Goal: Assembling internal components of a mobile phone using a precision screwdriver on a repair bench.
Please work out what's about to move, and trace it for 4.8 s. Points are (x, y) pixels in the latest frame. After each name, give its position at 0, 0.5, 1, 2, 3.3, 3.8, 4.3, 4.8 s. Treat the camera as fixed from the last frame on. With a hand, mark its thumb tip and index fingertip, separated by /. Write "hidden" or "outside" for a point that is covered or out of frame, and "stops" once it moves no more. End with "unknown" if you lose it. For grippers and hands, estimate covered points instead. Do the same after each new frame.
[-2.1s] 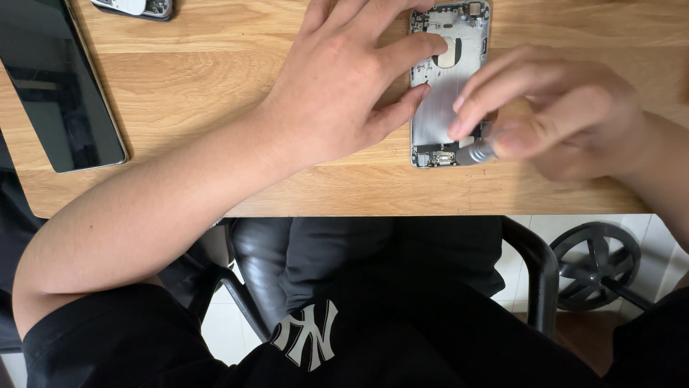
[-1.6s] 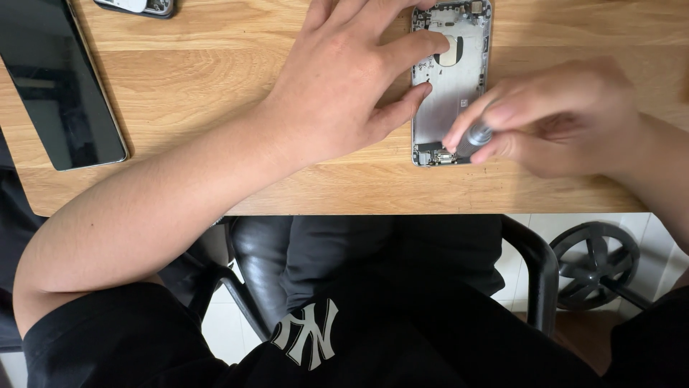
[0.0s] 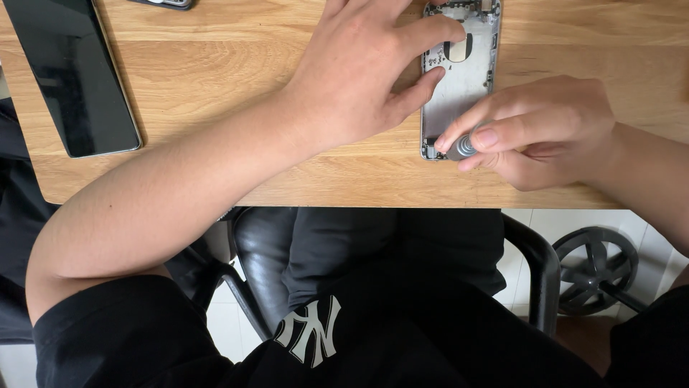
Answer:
gray precision screwdriver: (465, 147) (466, 149) (491, 169) (484, 159) (471, 145) (465, 141) stops
left hand: (438, 73)/(456, 35) (437, 72)/(454, 37) (437, 71)/(455, 37) (438, 74)/(455, 37) (442, 106)/(453, 42) (445, 109)/(453, 41) stops
right hand: (484, 125)/(478, 141) (483, 132)/(476, 150) (498, 171)/(493, 184) (490, 150)/(497, 171) (480, 151)/(481, 140) (479, 136)/(472, 134) (486, 139)/(473, 132) (467, 144)/(471, 127)

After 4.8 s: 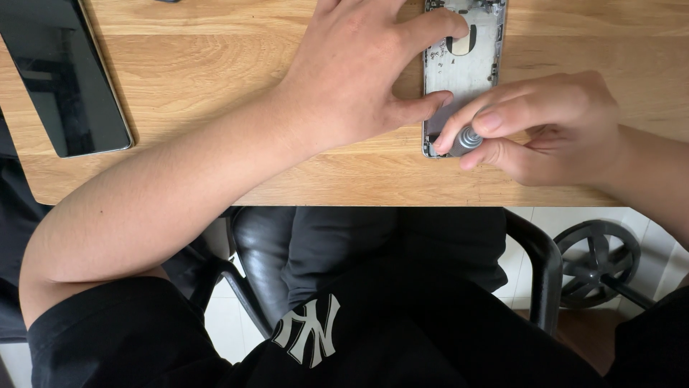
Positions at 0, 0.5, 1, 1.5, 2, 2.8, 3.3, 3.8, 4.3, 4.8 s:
gray precision screwdriver: (469, 137) (469, 137) (469, 138) (471, 139) (467, 143) (537, 35) (499, 118) (489, 146) (491, 145) (491, 153)
left hand: (449, 107)/(455, 31) (448, 107)/(460, 31) (447, 106)/(459, 30) (447, 103)/(458, 34) (446, 104)/(455, 34) (467, 121)/(473, 92) (462, 57)/(455, 57) (442, 84)/(459, 30) stops
right hand: (471, 142)/(475, 126) (479, 134)/(480, 128) (481, 133)/(478, 126) (481, 129)/(479, 131) (481, 132)/(479, 136) (519, 39)/outside (494, 143)/(524, 100) (522, 146)/(512, 139) (499, 160)/(509, 143) (511, 161)/(494, 166)

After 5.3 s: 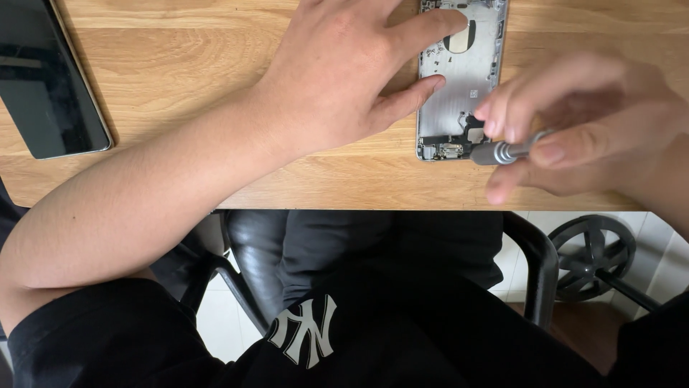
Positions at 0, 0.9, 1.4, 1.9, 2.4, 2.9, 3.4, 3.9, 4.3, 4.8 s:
gray precision screwdriver: (503, 153) (502, 159) (482, 139) (481, 142) (482, 142) (489, 174) (488, 158) (497, 165) (524, 161) (540, 140)
right hand: (493, 203)/(530, 151) (502, 146)/(512, 174) (491, 143)/(490, 135) (485, 157)/(486, 136) (485, 153)/(489, 136) (489, 205)/(469, 154) (454, 200)/(506, 169) (472, 169)/(512, 175) (525, 156)/(593, 160) (512, 135)/(614, 122)

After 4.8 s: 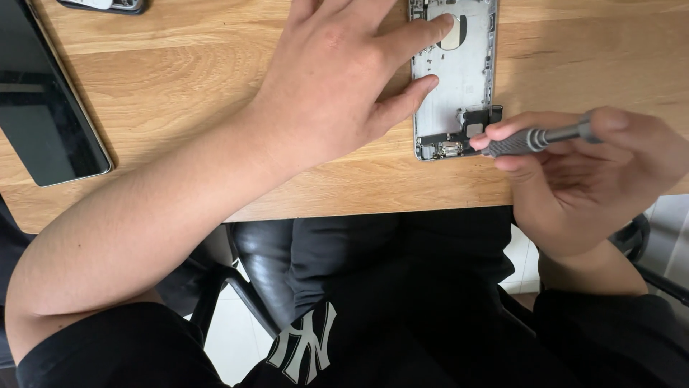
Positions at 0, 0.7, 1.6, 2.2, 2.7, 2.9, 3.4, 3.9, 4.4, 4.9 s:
gray precision screwdriver: (533, 140) (525, 137) (649, 42) (512, 140) (511, 146) (514, 146) (544, 164) (514, 154) (520, 143) (567, 37)
left hand: (432, 83)/(441, 27) (429, 82)/(439, 26) (437, 178)/(443, 129) (422, 171)/(423, 141) (422, 169)/(418, 143) (421, 167)/(417, 142) (420, 174)/(417, 142) stops
right hand: (505, 136)/(604, 121) (503, 140)/(596, 121) (650, 74)/(586, 63) (549, 141)/(497, 144) (540, 150)/(486, 146) (540, 153)/(484, 148) (562, 191)/(512, 171) (551, 177)/(513, 148) (537, 170)/(542, 138) (531, 72)/(517, 59)

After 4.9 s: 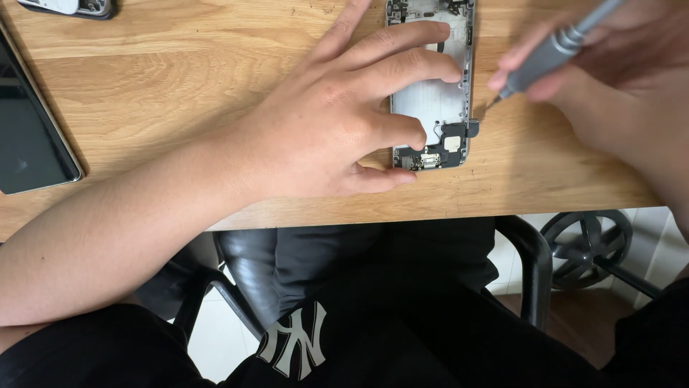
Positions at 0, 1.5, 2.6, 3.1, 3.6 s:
gray precision screwdriver: (558, 48) (508, 6) (513, 7) (509, 19) (465, 126)
left hand: (410, 185)/(410, 154) (431, 110)/(436, 75) (435, 94)/(430, 86) (435, 106)/(429, 82) (411, 113)/(424, 64)
right hand: (522, 82)/(508, 68) (454, 55)/outside (532, 72)/(472, 46) (488, 76)/(506, 26) (486, 138)/(494, 114)

